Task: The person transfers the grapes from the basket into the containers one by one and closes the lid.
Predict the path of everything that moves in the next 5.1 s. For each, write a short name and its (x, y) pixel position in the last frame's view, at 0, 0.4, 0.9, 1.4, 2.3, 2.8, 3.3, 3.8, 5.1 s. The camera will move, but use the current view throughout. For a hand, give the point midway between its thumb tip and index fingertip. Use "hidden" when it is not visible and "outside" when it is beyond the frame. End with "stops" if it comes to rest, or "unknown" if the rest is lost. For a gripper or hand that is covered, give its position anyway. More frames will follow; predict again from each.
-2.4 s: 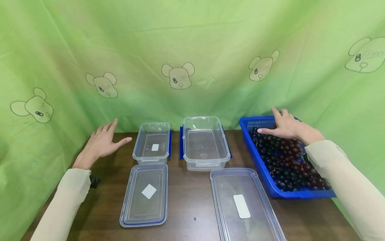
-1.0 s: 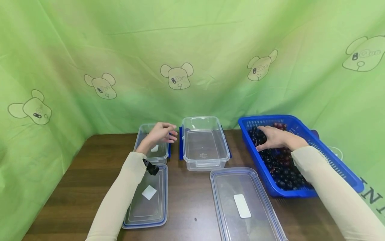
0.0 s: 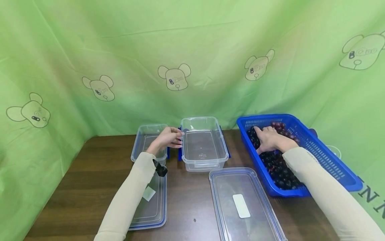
black grape bunch: (256, 139) (256, 139) (258, 138) (261, 139) (259, 138) (261, 133) (263, 126) (261, 115) (220, 123)
right hand: (265, 140) (267, 140) (267, 138) (273, 136) (266, 135) (273, 124) (276, 114) (278, 105) (236, 111)

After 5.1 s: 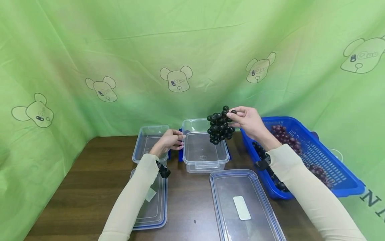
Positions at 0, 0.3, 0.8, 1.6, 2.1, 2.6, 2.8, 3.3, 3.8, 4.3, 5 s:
black grape bunch: (221, 125) (210, 135) (202, 146) (204, 150) stops
red grape bunch: (287, 140) (287, 140) (287, 140) (287, 140) (287, 140) (287, 140) (287, 140) (287, 140) (284, 143) (281, 141) (276, 138)
right hand: (237, 113) (226, 122) (216, 135) (216, 141) (230, 124) (258, 118) (267, 123) (286, 127) (292, 133) (293, 138) (288, 147)

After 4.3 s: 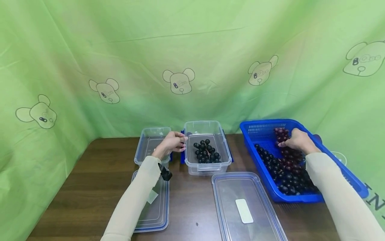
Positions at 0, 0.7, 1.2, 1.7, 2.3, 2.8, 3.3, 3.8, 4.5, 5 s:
red grape bunch: (286, 143) (281, 141) (280, 140) (286, 134) (281, 126) (272, 119) (247, 118) (226, 123) (204, 129) (196, 135)
right hand: (296, 141) (290, 150) (292, 147) (295, 138) (292, 124) (284, 115) (257, 113) (235, 118) (214, 125) (207, 133)

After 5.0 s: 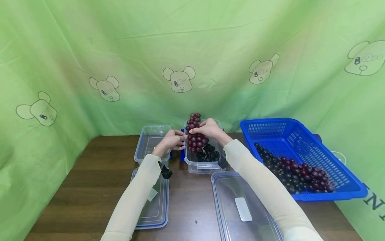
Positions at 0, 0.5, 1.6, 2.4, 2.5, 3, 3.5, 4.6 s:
red grape bunch: (196, 133) (196, 139) (195, 142) stops
right hand: (207, 132) (206, 137) (223, 119) (270, 136) (273, 140) (276, 152) (273, 155) (272, 152)

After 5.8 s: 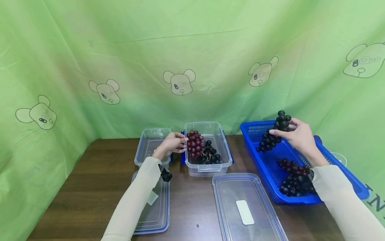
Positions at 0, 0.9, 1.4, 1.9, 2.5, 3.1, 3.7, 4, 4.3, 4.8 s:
black grape bunch: (274, 132) (268, 118) (252, 118) (233, 122) (216, 133) (215, 134) (215, 136) (213, 139) (214, 143) (214, 143)
right hand: (289, 126) (279, 113) (261, 110) (242, 114) (228, 123) (226, 122) (223, 125) (222, 129) (226, 128) (234, 123)

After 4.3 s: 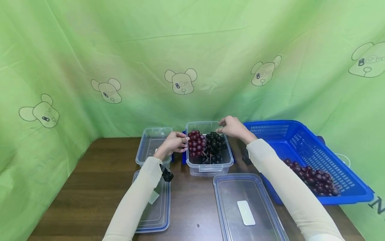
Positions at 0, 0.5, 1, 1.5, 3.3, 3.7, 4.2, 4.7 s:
red grape bunch: (313, 177) (313, 177) (313, 177) (313, 177) (306, 175) (307, 174) (304, 168) (291, 150)
left hand: (198, 138) (198, 138) (189, 132) (163, 128) (152, 141) stops
right hand: (228, 127) (235, 123) (256, 126) (283, 144) (305, 167) (305, 165) (304, 159) (300, 142)

